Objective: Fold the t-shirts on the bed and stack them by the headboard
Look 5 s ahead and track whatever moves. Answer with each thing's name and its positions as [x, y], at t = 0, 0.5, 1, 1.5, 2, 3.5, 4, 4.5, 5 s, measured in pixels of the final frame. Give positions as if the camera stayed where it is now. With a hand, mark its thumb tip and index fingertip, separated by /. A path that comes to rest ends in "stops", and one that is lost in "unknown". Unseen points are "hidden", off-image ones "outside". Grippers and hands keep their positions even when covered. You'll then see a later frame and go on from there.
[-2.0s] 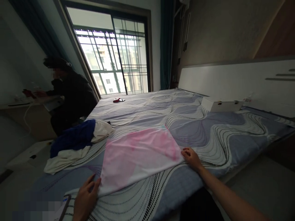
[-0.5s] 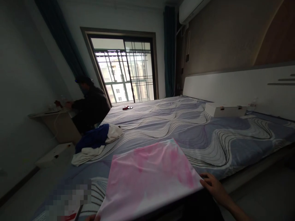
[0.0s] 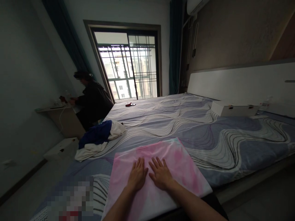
pink and white printed t-shirt: [154, 177] [149, 173] [152, 177] [153, 174] [153, 174] [153, 174] [152, 177] [153, 172] [150, 167]
left hand: [146, 167]/[144, 159] [118, 153]/[115, 152] [118, 151]/[118, 152] [124, 148]/[122, 144] [135, 154]/[133, 148] unknown
right hand: [150, 172]/[150, 161] [174, 141]/[177, 137] [179, 138]/[180, 139] [147, 153]/[149, 145] [164, 147]/[165, 141] [193, 191]/[186, 173] [201, 189]/[195, 184] [204, 177]/[200, 177] [177, 143]/[177, 144]

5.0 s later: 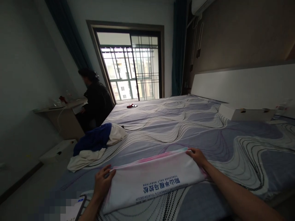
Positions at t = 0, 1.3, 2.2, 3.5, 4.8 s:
pink and white printed t-shirt: [154, 178] [153, 171] stops
left hand: [116, 169]/[115, 171] [141, 162]/[144, 155] [124, 169]/[121, 162] [114, 183]/[115, 171] [112, 181]/[112, 171]
right hand: [187, 152]/[186, 153] [160, 156]/[160, 147] [181, 155]/[183, 148] [124, 173]/[133, 160] [133, 204]/[137, 177]

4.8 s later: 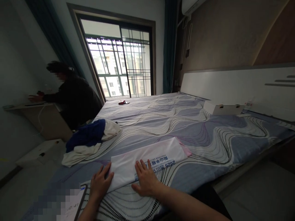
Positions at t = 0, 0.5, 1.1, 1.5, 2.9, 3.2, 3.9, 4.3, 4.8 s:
pink and white printed t-shirt: [147, 162] [148, 161] [162, 151] [164, 152] [148, 175] [151, 174] stops
left hand: [110, 171]/[109, 163] [104, 172]/[106, 164] [106, 170]/[106, 163] [113, 169]/[111, 163] [129, 202]/[130, 185] [135, 203]/[132, 183] [145, 167]/[144, 158] [131, 166]/[131, 158] [135, 180]/[134, 166]
right hand: [133, 184]/[135, 164] [106, 192]/[111, 172] [169, 139]/[167, 139] [182, 147]/[183, 146] unknown

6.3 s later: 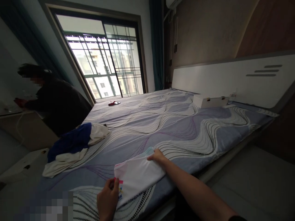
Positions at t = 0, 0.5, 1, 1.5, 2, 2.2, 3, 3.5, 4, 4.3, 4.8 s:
pink and white printed t-shirt: [138, 174] [179, 137] [189, 137] stops
left hand: [117, 178]/[117, 181] [132, 157]/[129, 153] [133, 157]/[130, 151] [194, 152]/[191, 142] [193, 153]/[193, 145] [193, 153]/[194, 146] [192, 153]/[195, 146] [193, 154]/[195, 148] [195, 157]/[197, 149] [144, 158]/[146, 150] [105, 155]/[99, 153]
right hand: [148, 159]/[150, 157] [189, 135]/[191, 136] [201, 138]/[211, 134] [178, 135]/[176, 130] [172, 127]/[171, 124] [178, 125]/[178, 122] [186, 140]/[186, 134] [170, 132]/[172, 126] [166, 138]/[165, 132] [160, 146]/[159, 139] [137, 159]/[137, 149]

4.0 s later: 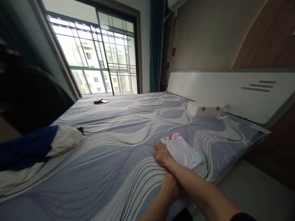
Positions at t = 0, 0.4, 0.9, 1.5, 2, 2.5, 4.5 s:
cream white t-shirt: [41, 160] [41, 160] [41, 160] [2, 190] [79, 186] [96, 177] [106, 196]
dark blue t-shirt: [25, 149] [25, 149] [25, 149] [25, 149] [45, 164] [42, 159] [22, 170]
left hand: [187, 187]/[189, 174] [119, 185]/[125, 172] [62, 178]/[55, 174] [47, 176]/[56, 170] [110, 174]/[115, 171] [44, 164]/[31, 168] [88, 196]/[94, 190]
right hand: [153, 153]/[153, 145] [145, 165]/[145, 154] [109, 186]/[113, 169] [108, 185]/[111, 168] [116, 184]/[112, 173] [129, 169]/[126, 169] [132, 193]/[133, 170]

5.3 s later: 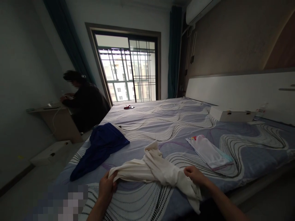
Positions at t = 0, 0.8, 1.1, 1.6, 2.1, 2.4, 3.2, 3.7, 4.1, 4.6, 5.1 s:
cream white t-shirt: [157, 171] [151, 188] [151, 188] [159, 181] [174, 180] [156, 183] [153, 188] [151, 169] [149, 161] [148, 156] hidden
left hand: [118, 170]/[118, 172] [110, 178]/[115, 178] [118, 181]/[117, 176] [119, 180]/[114, 172] [156, 180]/[154, 178] [125, 163]/[124, 167] [125, 167]/[124, 171] [127, 145]/[125, 148] [127, 140]/[125, 141] [127, 144]/[123, 140] [134, 169]/[133, 157]
right hand: [183, 170]/[186, 173] [189, 183]/[191, 189] [171, 172]/[168, 163] [162, 152]/[164, 152] [181, 156]/[181, 157] [187, 172]/[185, 171] [168, 155]/[169, 158] [163, 135]/[164, 136] [156, 127]/[159, 128] [158, 134]/[160, 130] unknown

